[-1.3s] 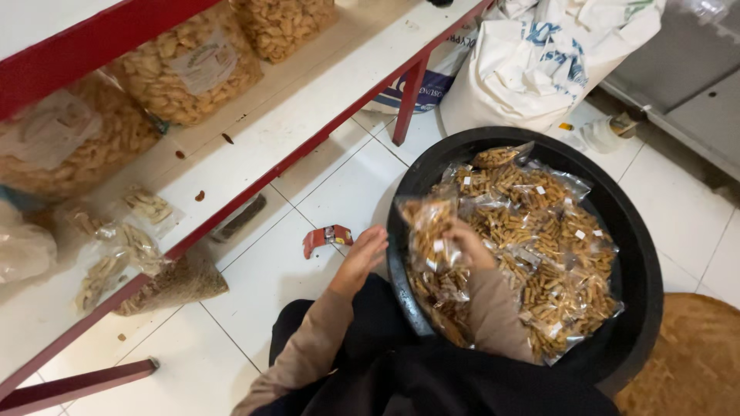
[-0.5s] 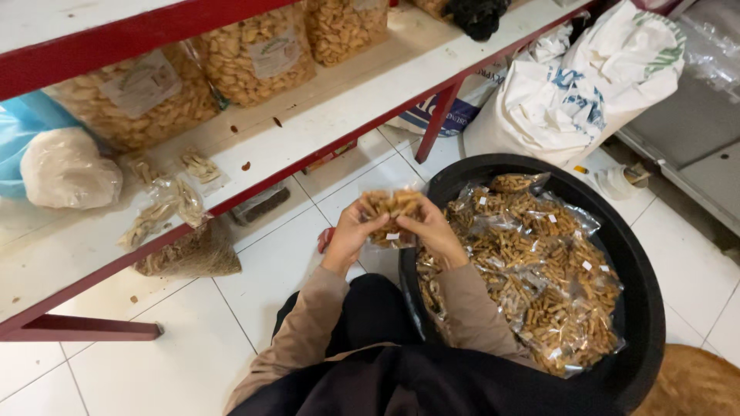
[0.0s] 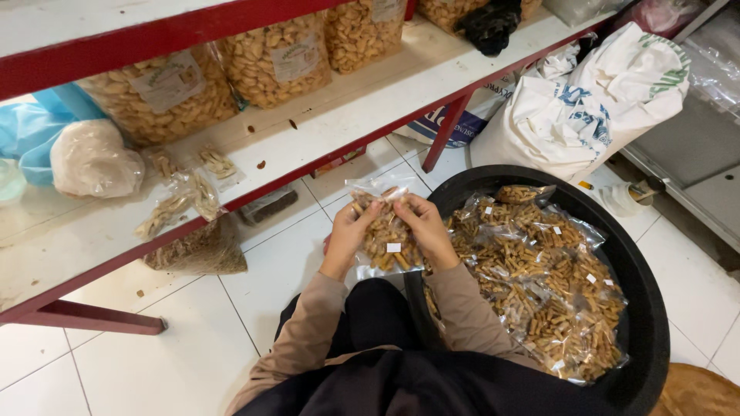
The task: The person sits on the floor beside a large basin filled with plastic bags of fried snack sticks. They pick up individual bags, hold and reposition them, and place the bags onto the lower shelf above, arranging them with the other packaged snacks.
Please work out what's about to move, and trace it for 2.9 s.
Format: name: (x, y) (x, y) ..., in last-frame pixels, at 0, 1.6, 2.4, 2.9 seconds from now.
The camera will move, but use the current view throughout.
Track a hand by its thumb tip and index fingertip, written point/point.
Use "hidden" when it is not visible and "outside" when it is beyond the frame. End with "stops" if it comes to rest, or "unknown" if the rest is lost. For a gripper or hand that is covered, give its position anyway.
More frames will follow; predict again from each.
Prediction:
left hand: (379, 207)/(380, 203) (301, 190)/(315, 185) (389, 229)/(398, 226) (402, 218)/(400, 207)
right hand: (395, 205)/(391, 202) outside (435, 266)/(436, 241) (489, 228)/(484, 217)

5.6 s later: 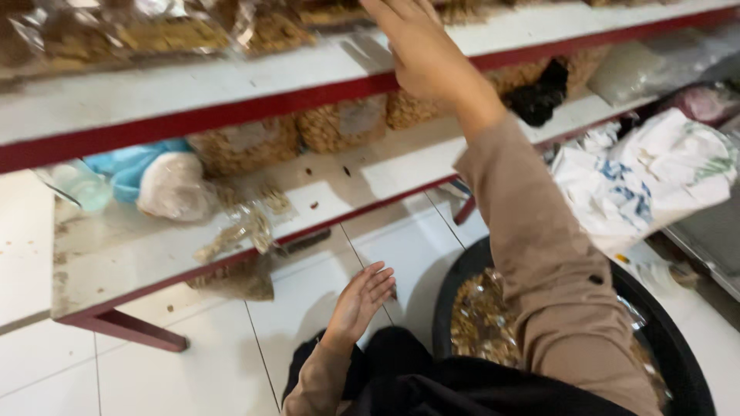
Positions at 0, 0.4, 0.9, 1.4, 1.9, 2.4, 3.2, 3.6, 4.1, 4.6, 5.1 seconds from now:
clear bag of fried snack sticks: hidden hidden hidden outside (458, 374) (376, 306) (340, 293) (369, 281) (380, 185) outside outside
clear bag of fried snack sticks: hidden hidden hidden hidden hidden (351, 344) (323, 332) (322, 327) (303, 293) (292, 289) (262, 269)
left hand: (365, 271)/(382, 265) (422, 339)/(438, 337) (468, 381)/(483, 383) (486, 380)/(493, 380) (436, 334)/(466, 343) (330, 307)/(354, 286) (300, 305)/(316, 288) (317, 307)/(320, 286) (275, 293)/(297, 275) (271, 284)/(288, 264) (218, 270)/(249, 237)
right hand: (398, 45)/outside (521, 343)/(550, 319) outside outside (477, 408)/(468, 382) (391, 348)/(369, 320) (367, 284)/(360, 268) (397, 266)/(390, 249) (424, 189)/(423, 174) outside (240, 198)/(164, 91)

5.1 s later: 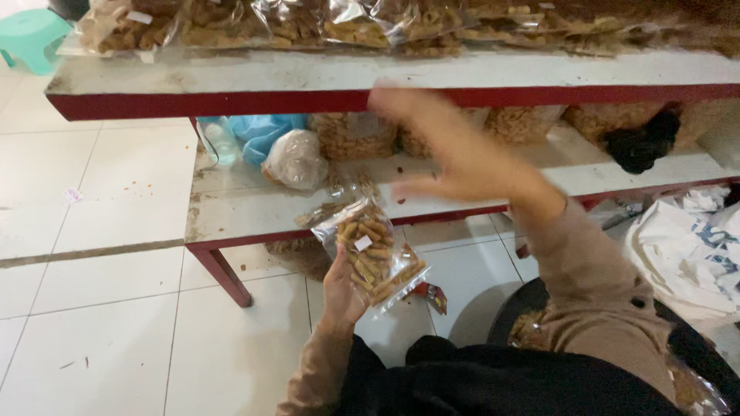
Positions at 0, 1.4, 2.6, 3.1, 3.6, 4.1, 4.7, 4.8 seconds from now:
clear bag of fried snack sticks: hidden hidden hidden outside (487, 370) (431, 367) (446, 345) (457, 345)
left hand: (340, 246)/(367, 226) (343, 261)/(367, 246) (505, 385)/(516, 391) (504, 381)/(514, 386) (458, 344)/(486, 357) (412, 356)/(420, 344) (407, 356)/(401, 343) (405, 356)/(401, 343)
right hand: (399, 192)/(381, 106) (444, 52)/(452, 0) outside outside (518, 382)/(513, 366) (492, 362)/(457, 345) (442, 374)/(450, 353) (454, 377)/(466, 356)

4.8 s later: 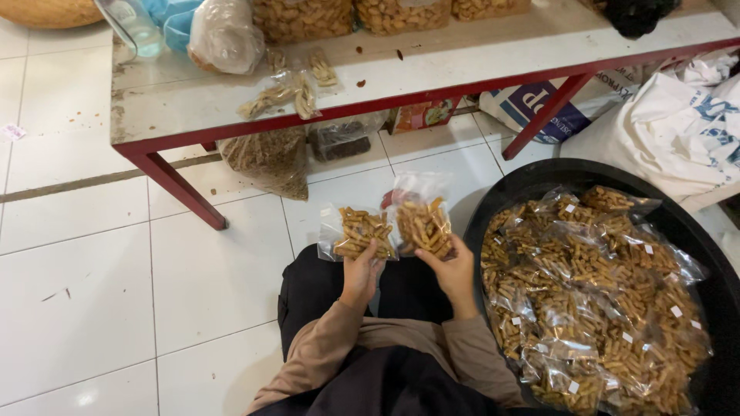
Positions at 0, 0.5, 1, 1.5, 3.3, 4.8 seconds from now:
clear bag of fried snack sticks: (423, 222) (476, 215) (475, 181) (392, 218) hidden hidden
clear bag of fried snack sticks: (362, 233) (386, 240) (390, 236) (356, 216) (235, 111) (277, 88)
left hand: (373, 240)/(370, 231) (388, 242)/(393, 235) (387, 235)/(391, 225) (368, 215)/(377, 208) (192, 112)/(221, 94) (276, 104)/(282, 95)
right hand: (420, 252)/(433, 231) (476, 225)/(471, 216) (484, 203)/(478, 200) (414, 243)/(400, 229) outside (270, 39)/(253, 14)

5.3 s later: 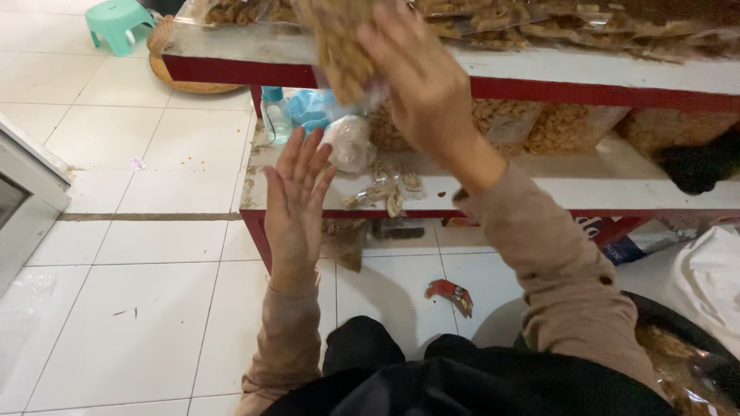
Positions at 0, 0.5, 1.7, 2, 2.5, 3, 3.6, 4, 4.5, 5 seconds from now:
clear bag of fried snack sticks: hidden hidden hidden outside outside (515, 339) (475, 313) (520, 275) (515, 305) (514, 290)
clear bag of fried snack sticks: hidden hidden hidden hidden hidden hidden (446, 367) (434, 350) (439, 356) (442, 358)
left hand: (270, 170)/(307, 136) (300, 229)/(317, 214) (523, 370)/(537, 374) (547, 403)/(559, 409) (552, 388)/(556, 383) (503, 337)/(517, 322) (452, 334)/(460, 326) (417, 309)/(436, 301) (424, 314)/(439, 307) (428, 316)/(444, 311)
right hand: (392, 73)/(373, 45) (308, 0)/outside outside outside outside outside/(537, 354) (481, 331)/(471, 306) (529, 293)/(522, 268) (546, 276)/(530, 268) (563, 280)/(551, 275)

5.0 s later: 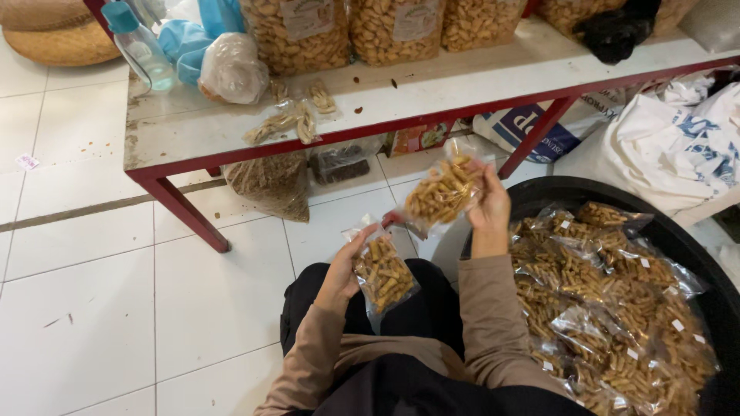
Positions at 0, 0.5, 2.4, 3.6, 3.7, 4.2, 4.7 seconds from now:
clear bag of fried snack sticks: (445, 190) (419, 231) hidden hidden hidden hidden hidden
clear bag of fried snack sticks: (383, 269) (371, 239) (246, 224) (122, 45) outside outside outside
left hand: (360, 232)/(378, 225) (363, 227)/(374, 214) (195, 213)/(231, 198) outside/(73, 16) outside outside outside
right hand: (489, 167)/(478, 165) (387, 223)/(383, 213) unknown

